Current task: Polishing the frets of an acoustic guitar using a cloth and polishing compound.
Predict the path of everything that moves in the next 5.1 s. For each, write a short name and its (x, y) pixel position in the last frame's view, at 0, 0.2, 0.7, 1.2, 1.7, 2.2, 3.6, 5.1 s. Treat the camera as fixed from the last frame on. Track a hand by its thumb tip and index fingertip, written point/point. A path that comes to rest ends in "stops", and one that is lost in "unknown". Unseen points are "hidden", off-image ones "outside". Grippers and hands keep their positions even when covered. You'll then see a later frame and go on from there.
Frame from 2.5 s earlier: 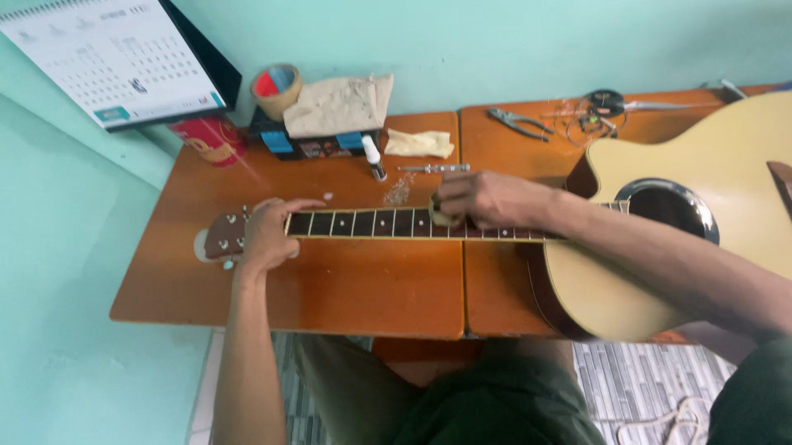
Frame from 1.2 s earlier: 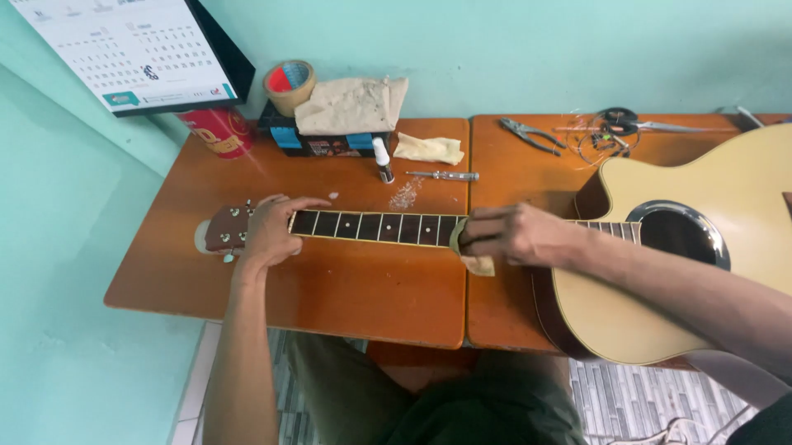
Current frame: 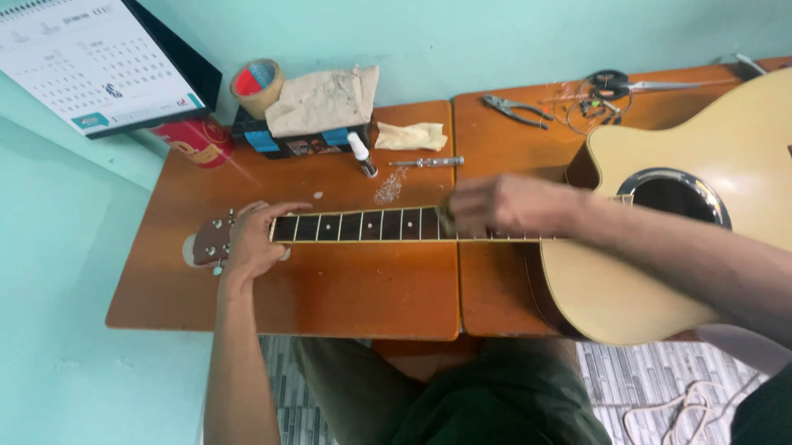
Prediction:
yellow polishing cloth: (447, 216) (461, 253) (478, 252) (468, 224) (481, 222) (487, 216) (528, 211) (540, 216)
left hand: (285, 252)/(307, 208) (281, 255)/(306, 207) (283, 251)/(308, 206) (398, 273)/(397, 194) (461, 255)/(452, 206) (473, 252)/(476, 211) (475, 241)/(487, 198) (464, 250)/(458, 203)
right hand: (466, 238)/(474, 233) (461, 260)/(471, 260) (485, 275)/(486, 262) (475, 246)/(484, 240) (485, 212)/(477, 228) (497, 204)/(488, 218) (541, 211)/(538, 214) (561, 252)/(544, 229)

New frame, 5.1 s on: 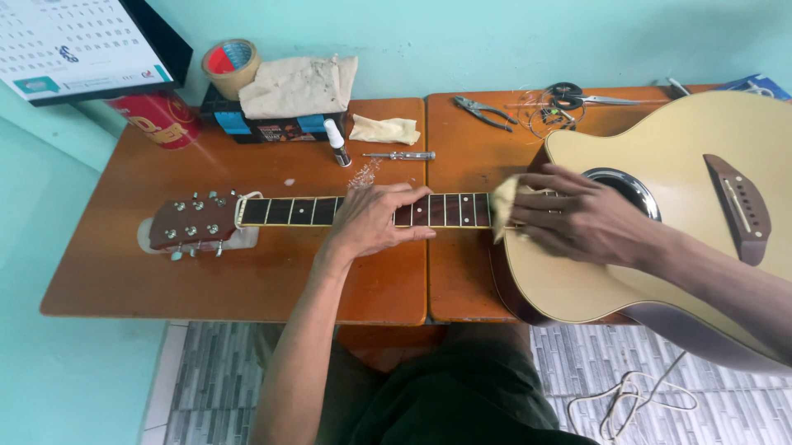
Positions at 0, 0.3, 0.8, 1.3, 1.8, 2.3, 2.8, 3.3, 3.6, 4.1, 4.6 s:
yellow polishing cloth: (505, 206) (458, 204) (556, 226) (538, 194) (540, 226) (550, 215) (637, 184) (559, 211) (556, 218) (548, 210) (541, 211)
right hand: (522, 239)/(508, 218) (473, 254)/(455, 220) (575, 198)/(553, 198) (525, 263)/(529, 199) (563, 236)/(551, 232) (563, 227)/(561, 208) (639, 179)/(655, 185) (559, 270)/(557, 232) (537, 278)/(531, 231) (570, 211)/(565, 193) (564, 209)/(534, 203)

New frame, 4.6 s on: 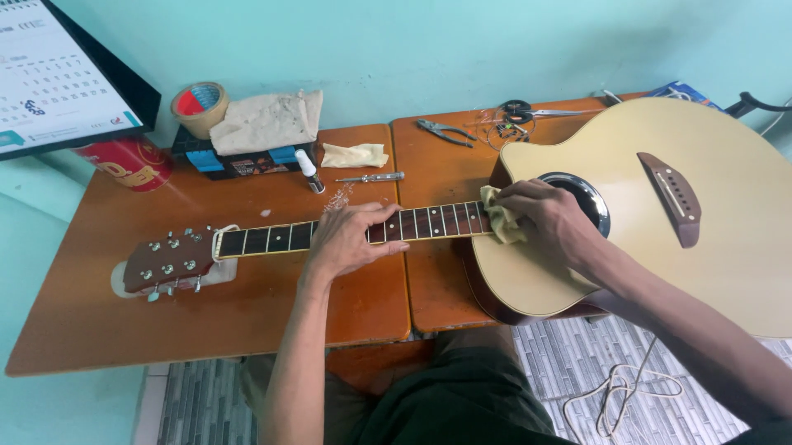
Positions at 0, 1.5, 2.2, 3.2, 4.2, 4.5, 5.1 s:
yellow polishing cloth: (501, 216) (426, 226) (453, 204) (499, 237) (522, 220) (513, 193) (501, 224)
right hand: (521, 212)/(494, 210) (413, 227)/(409, 227) (420, 263)/(426, 218) (479, 246)/(506, 204) (500, 269)/(510, 227) (508, 228)/(501, 196) (500, 254)/(496, 226)

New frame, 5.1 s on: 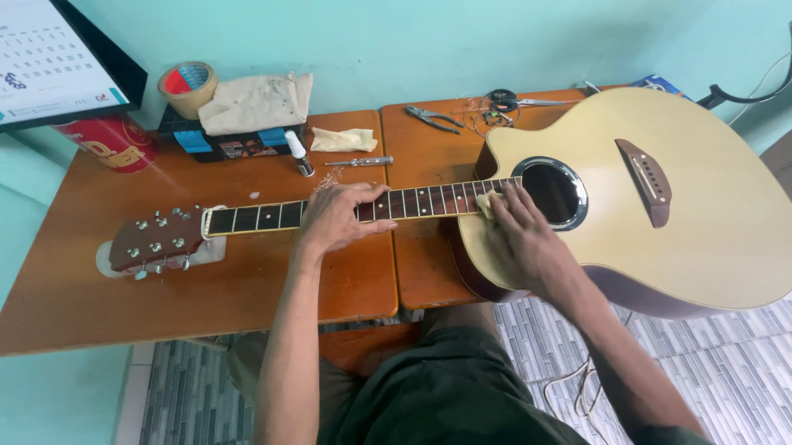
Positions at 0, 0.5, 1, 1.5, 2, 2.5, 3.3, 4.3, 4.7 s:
yellow polishing cloth: (488, 205) (490, 212) (478, 217) (488, 194) (483, 187) (502, 188) (511, 207) (506, 186) (505, 188)
right hand: (486, 233)/(482, 207) (476, 240)/(497, 198) (477, 221)/(493, 181) (495, 190)/(486, 164) (484, 206)/(484, 204) (509, 196)/(504, 184) (505, 209)/(512, 215) (502, 181)/(503, 188) (502, 183)/(502, 191)

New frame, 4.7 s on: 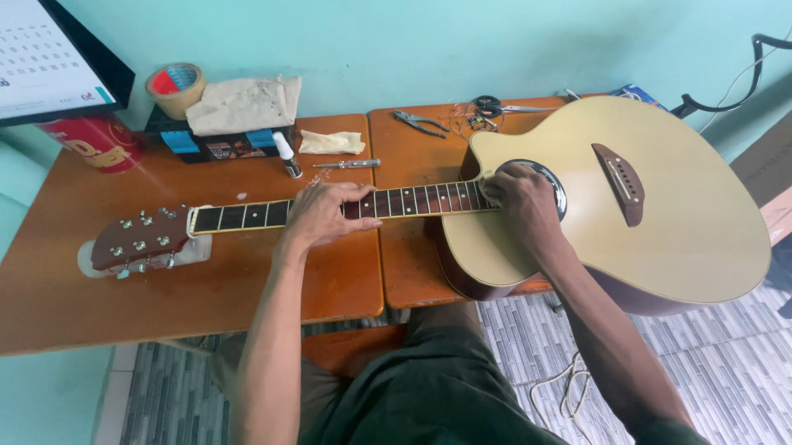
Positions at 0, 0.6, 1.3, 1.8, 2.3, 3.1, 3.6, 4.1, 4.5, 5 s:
yellow polishing cloth: (488, 189) (490, 197) (488, 200) (483, 185) (482, 185) (488, 204) (482, 190) (480, 188) (482, 191) (488, 205)
right hand: (484, 185)/(485, 193) (487, 188)/(489, 197) (482, 198)/(484, 204) (479, 186)/(483, 190) (484, 182)/(484, 191) (482, 209)/(487, 212) (480, 187)/(482, 194) (475, 184)/(479, 191) (475, 191)/(479, 195) (483, 203)/(486, 208)

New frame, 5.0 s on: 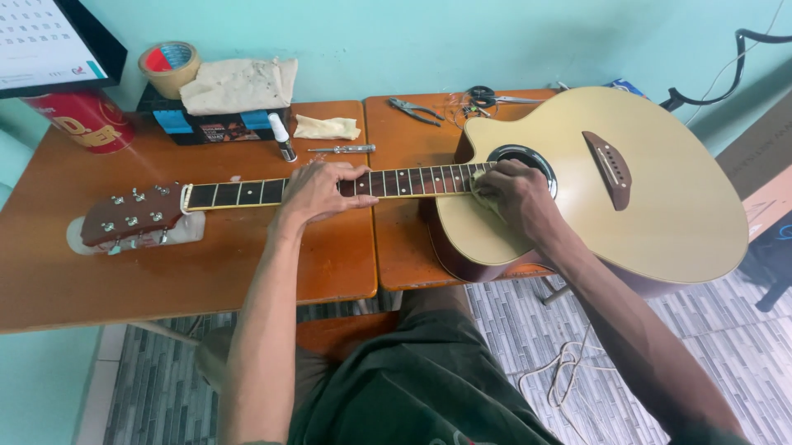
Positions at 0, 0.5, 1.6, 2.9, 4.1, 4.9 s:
yellow polishing cloth: (483, 189) (478, 176) (480, 184) (466, 171) (461, 176) (463, 178)
right hand: (478, 186)/(481, 192) (474, 164)/(473, 172) (473, 171)/(476, 180) (461, 165)/(465, 167) (456, 162)/(458, 166) (457, 160)/(459, 163)

